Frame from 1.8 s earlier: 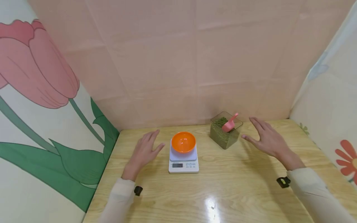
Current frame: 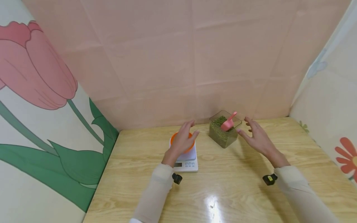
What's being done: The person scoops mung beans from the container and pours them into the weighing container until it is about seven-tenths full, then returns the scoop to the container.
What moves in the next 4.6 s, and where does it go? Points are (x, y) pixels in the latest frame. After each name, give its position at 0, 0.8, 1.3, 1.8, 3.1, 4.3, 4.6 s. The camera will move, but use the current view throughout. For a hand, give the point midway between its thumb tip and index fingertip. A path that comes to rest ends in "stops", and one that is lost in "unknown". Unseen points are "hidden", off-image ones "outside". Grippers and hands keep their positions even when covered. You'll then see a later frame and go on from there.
left hand: (204, 125) (210, 123) (213, 121) (217, 122) (220, 122) (221, 128) (222, 131)

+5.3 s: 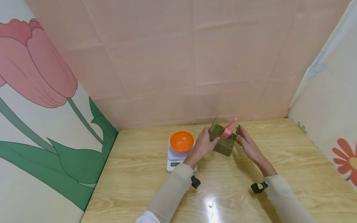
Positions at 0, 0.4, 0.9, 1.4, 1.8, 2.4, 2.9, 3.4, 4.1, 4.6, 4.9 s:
clear container of mung beans: (224, 138) (224, 138) (223, 141) (222, 144) (222, 145) (221, 148) (220, 149) stops
left hand: (222, 132) (222, 134) (222, 138) (220, 140) (220, 141) (219, 145) (217, 148) (216, 150) stops
right hand: (245, 129) (242, 135) (238, 137) (237, 140) (237, 141) (236, 145) stops

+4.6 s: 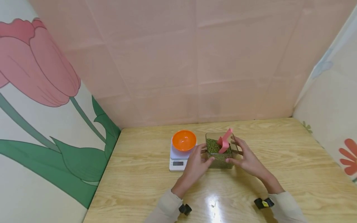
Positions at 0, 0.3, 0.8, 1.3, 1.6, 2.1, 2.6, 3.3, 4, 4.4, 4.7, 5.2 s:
left hand: (217, 151) (216, 151) (211, 152) (207, 154) (204, 154) (196, 157) (186, 157) (180, 160) (181, 164) (184, 165) stops
right hand: (236, 148) (237, 145) (237, 141) (236, 139) (236, 138) (236, 137) (232, 135) (229, 134) (228, 139) (231, 142) (235, 143) (237, 143)

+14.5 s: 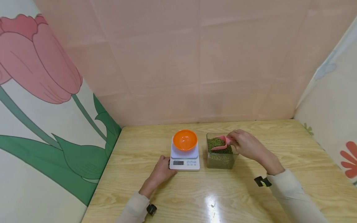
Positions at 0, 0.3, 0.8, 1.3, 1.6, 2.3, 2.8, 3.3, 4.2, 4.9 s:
pink plastic scoop: (220, 143) (220, 142) (221, 141) (221, 140) (221, 140) (219, 135) (214, 132) (209, 131) (201, 130) (197, 131)
right hand: (234, 141) (235, 140) (237, 139) (238, 139) (239, 139) (237, 136) (231, 133) (225, 132) (217, 131) (213, 131)

